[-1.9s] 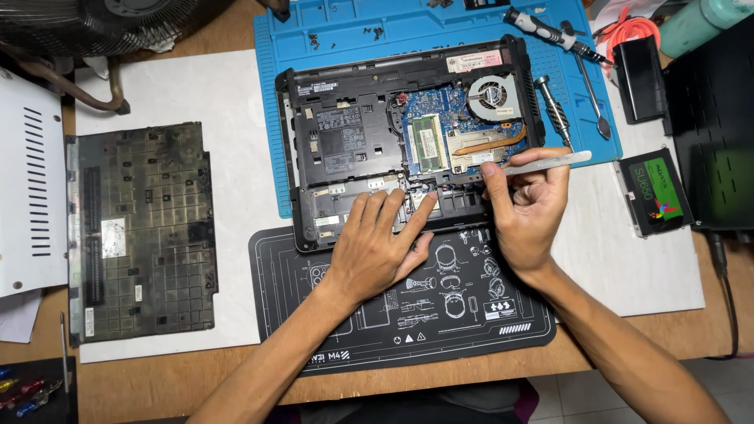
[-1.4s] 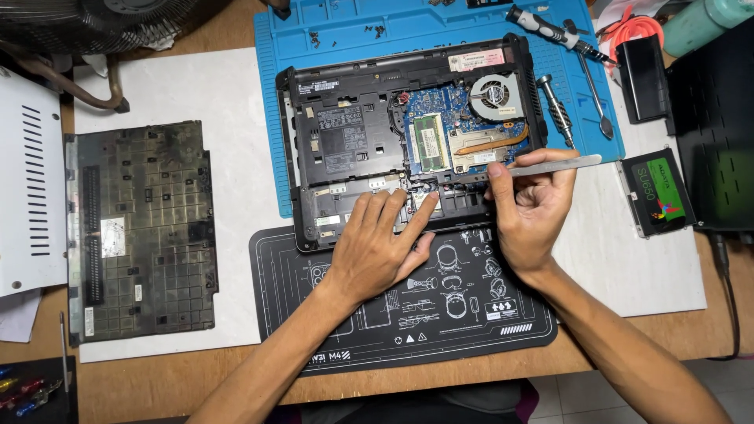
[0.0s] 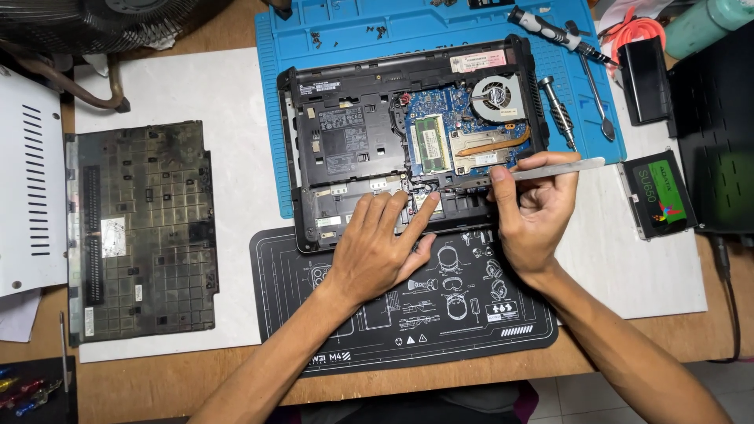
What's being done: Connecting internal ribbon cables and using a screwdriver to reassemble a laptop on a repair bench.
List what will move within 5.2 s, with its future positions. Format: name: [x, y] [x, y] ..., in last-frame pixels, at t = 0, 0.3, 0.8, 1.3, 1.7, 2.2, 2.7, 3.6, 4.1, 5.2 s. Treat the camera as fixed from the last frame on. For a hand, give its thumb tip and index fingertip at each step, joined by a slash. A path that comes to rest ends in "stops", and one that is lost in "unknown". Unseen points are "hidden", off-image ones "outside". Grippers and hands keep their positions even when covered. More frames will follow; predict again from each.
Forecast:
metal tweezers: [536, 173] [525, 174] [526, 173] [526, 174] [525, 176] [548, 173] [633, 165] [600, 114] [591, 122] [591, 122]
left hand: [432, 232]/[435, 198] [432, 233]/[437, 198] [430, 233]/[433, 208] [429, 233]/[430, 208] [436, 234]/[434, 200] [435, 232]/[433, 200] [439, 237]/[430, 195] [439, 234]/[417, 197] stops
right hand: [497, 164]/[525, 159] [487, 169]/[516, 163] [487, 169]/[514, 165] [486, 170]/[515, 166] [486, 170]/[515, 166] [511, 162]/[538, 159] [606, 150]/[619, 142] [591, 117]/[601, 93] [510, 158]/[509, 142] [429, 229]/[436, 189]

